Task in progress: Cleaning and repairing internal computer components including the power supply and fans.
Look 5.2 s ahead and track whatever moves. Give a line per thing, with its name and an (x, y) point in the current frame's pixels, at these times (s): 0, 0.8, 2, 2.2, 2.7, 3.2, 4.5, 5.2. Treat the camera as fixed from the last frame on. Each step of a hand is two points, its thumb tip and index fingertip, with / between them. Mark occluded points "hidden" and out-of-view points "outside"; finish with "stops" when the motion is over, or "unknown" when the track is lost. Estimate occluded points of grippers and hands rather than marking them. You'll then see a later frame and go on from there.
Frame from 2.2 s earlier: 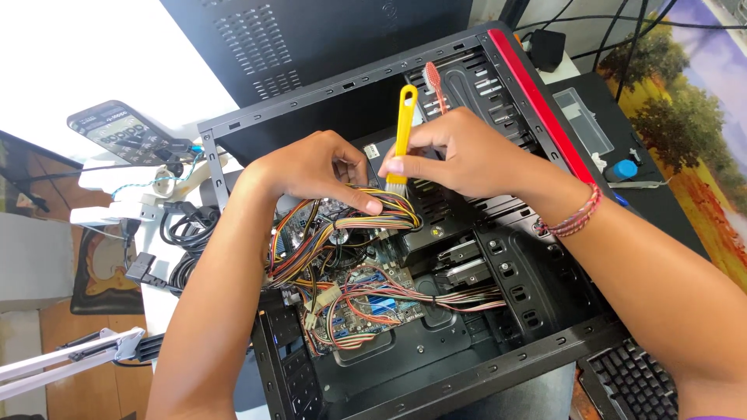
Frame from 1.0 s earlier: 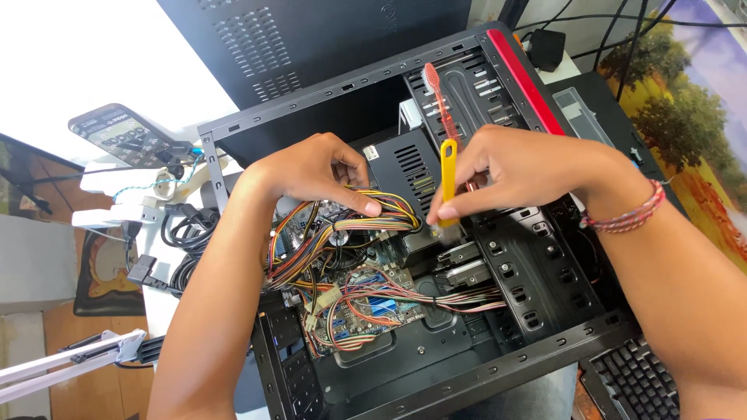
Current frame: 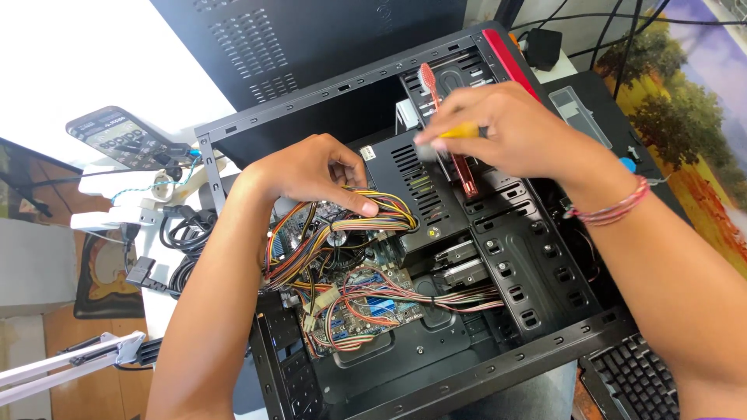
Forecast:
small yellow brush: (453, 134) (417, 163) (462, 180) (445, 138) (468, 111) (468, 120) (508, 131) (508, 131)
black power supply with cables: (406, 192) (406, 192) (406, 192) (406, 192) (406, 192) (417, 199) (425, 162) (425, 162)
left hand: (368, 213)/(356, 200) (368, 213)/(356, 198) (367, 212)/(358, 197) (369, 203)/(360, 185) (414, 214)/(388, 145) (440, 255)/(422, 118) (551, 257)/(569, 221) (625, 192)/(615, 186)
right hand: (436, 150)/(421, 142) (403, 177)/(388, 168) (457, 208)/(444, 202) (447, 170)/(431, 155) (480, 120)/(495, 117) (468, 144)/(492, 137) (582, 205)/(578, 192) (608, 243)/(609, 237)

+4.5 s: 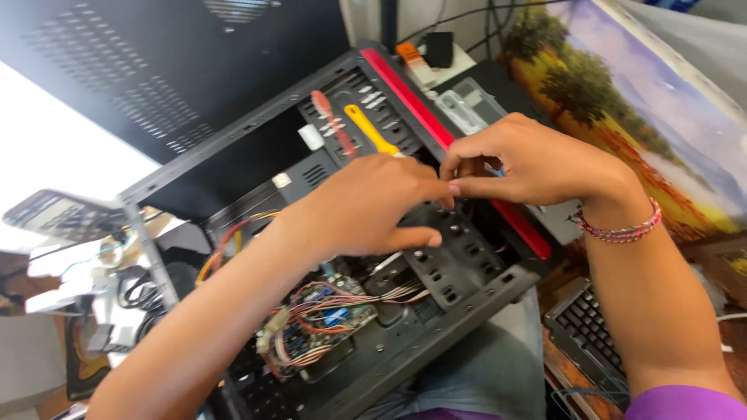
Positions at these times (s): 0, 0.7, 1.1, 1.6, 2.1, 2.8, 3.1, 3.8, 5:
large wooden paintbrush with red tip: hidden (504, 224) (484, 211) (495, 140) (317, 152) (345, 148) (359, 147) (357, 178) (335, 187)
black power supply with cables: (313, 182) (313, 182) (313, 182) (313, 182) (307, 243) (308, 236) (268, 235) (278, 226) (274, 233)
left hand: (434, 245)/(444, 209) (507, 170)/(501, 166) (506, 169)/(505, 161) (418, 166)/(410, 144) (343, 292)/(290, 155) (342, 275)/(290, 137) (313, 289)/(237, 131) (276, 330)/(157, 212) (285, 332)/(191, 195)
right hand: (450, 193)/(449, 182) (516, 216)/(517, 211) (491, 214)/(499, 202) (496, 163)/(513, 152) (317, 164)/(329, 141) (342, 156)/(357, 144) (332, 144)/(354, 142) (301, 161)/(308, 148) (288, 169)/(291, 194)

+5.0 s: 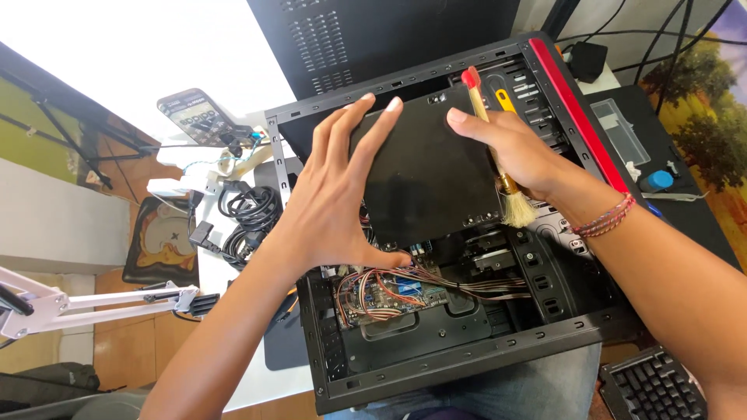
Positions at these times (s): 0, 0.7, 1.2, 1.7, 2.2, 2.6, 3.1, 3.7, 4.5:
small yellow brush: (507, 104) (507, 104) (507, 104) hidden hidden hidden hidden (451, 82) (522, 105)
red toothbrush: (496, 131) (496, 131) (496, 131) (480, 93) (464, 88) (474, 81) (437, 67) (443, 69) (503, 108)
large wooden paintbrush with red tip: (493, 146) (514, 134) (530, 117) (510, 125) (514, 122) (507, 116) (495, 80) (505, 81) outside
black power supply with cables: (427, 169) (431, 188) (438, 199) (439, 192) (435, 190) (429, 191) (430, 190) (439, 193) (517, 227)
left hand: (405, 262)/(392, 105) (409, 265)/(399, 138) (413, 271)/(414, 148) (415, 266)/(408, 140) (411, 266)/(402, 140) (408, 267)/(398, 141) (408, 267)/(398, 140) (413, 272)/(416, 160) (461, 301)/(517, 190)
right hand: (457, 114)/(435, 142) (467, 121)/(464, 104) (485, 127)/(529, 106) (499, 138)/(523, 115) (499, 140)/(518, 110) (492, 139)/(511, 107) (489, 83)/(477, 79) (473, 107)/(487, 75) outside

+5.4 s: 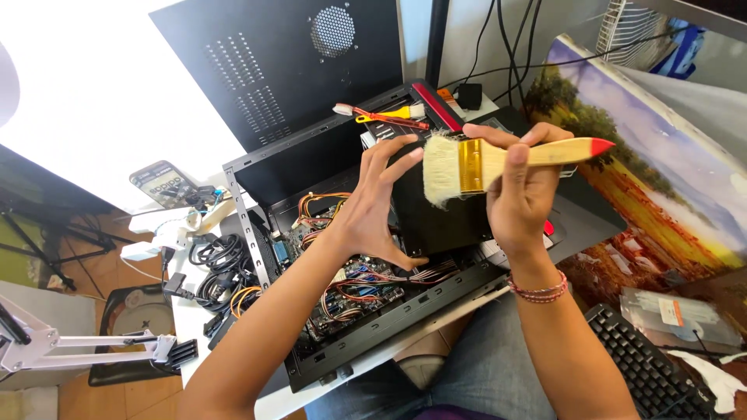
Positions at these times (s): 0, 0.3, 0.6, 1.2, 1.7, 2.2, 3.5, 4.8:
large wooden paintbrush with red tip: (508, 159) (502, 160) (501, 153) (469, 144) (429, 145) (455, 130) (455, 132) (455, 147)
black power supply with cables: (441, 204) (435, 199) (434, 197) (428, 198) (433, 200) (442, 198) (419, 190) (417, 190)
left hand: (424, 259)/(419, 152) (424, 263)/(408, 139) (422, 257)/(388, 129) (414, 260)/(370, 135) (416, 261)/(370, 140) (416, 266)/(373, 141) (396, 248)/(361, 130) (396, 245)/(361, 129)
right hand: (525, 143)/(522, 143) (522, 140)/(518, 142) (522, 133)/(517, 132) (476, 126)/(478, 124) (432, 130)/(429, 129) (461, 113)/(455, 112) (461, 124)/(460, 116) (463, 138)/(464, 129)

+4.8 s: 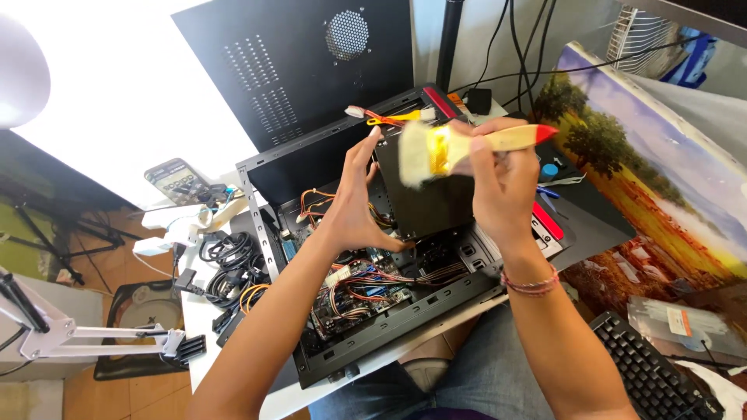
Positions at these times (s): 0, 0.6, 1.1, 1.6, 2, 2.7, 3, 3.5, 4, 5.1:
large wooden paintbrush with red tip: (469, 147) (479, 170) (511, 179) (505, 188) (535, 169) (491, 105) (430, 128) (436, 137) (438, 172) (485, 175)
black power supply with cables: (430, 189) (429, 174) (428, 171) (428, 168) (425, 169) (432, 174) (425, 181) (425, 182) (423, 173) (425, 168)
right hand: (478, 138)/(479, 130) (485, 163)/(482, 156) (522, 171)/(519, 163) (514, 179)/(513, 173) (546, 161)/(545, 164) (495, 95)/(497, 91) (439, 120)/(437, 112) (445, 125)/(442, 120) (441, 158)/(435, 158) (494, 165)/(488, 159)

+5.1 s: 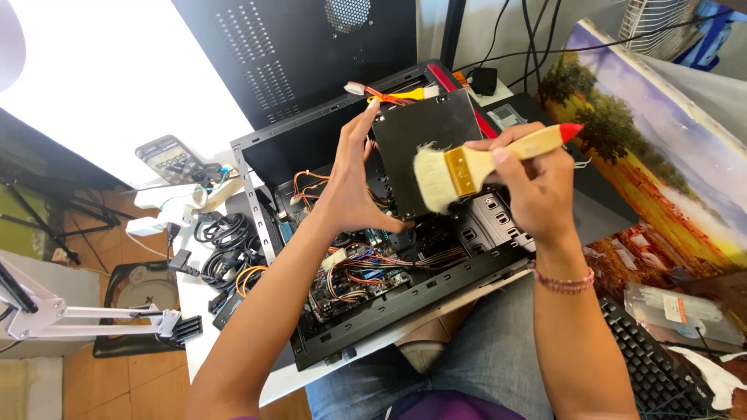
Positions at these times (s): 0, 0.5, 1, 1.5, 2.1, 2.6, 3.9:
large wooden paintbrush with red tip: (490, 160) (517, 170) (539, 149) (538, 134) (472, 82) (529, 83) (470, 99)
left hand: (404, 223)/(374, 101) (405, 217)/(371, 99) (407, 220)/(372, 100) (410, 221)/(374, 100) (407, 221)/(374, 99) (405, 218)/(372, 97) (382, 238)/(372, 130)
right hand: (500, 149)/(494, 143) (525, 161)/(521, 153) (555, 137)/(555, 130) (550, 123)/(547, 122) (475, 76)/(476, 67) (538, 70)/(541, 66) (430, 156)/(423, 91)

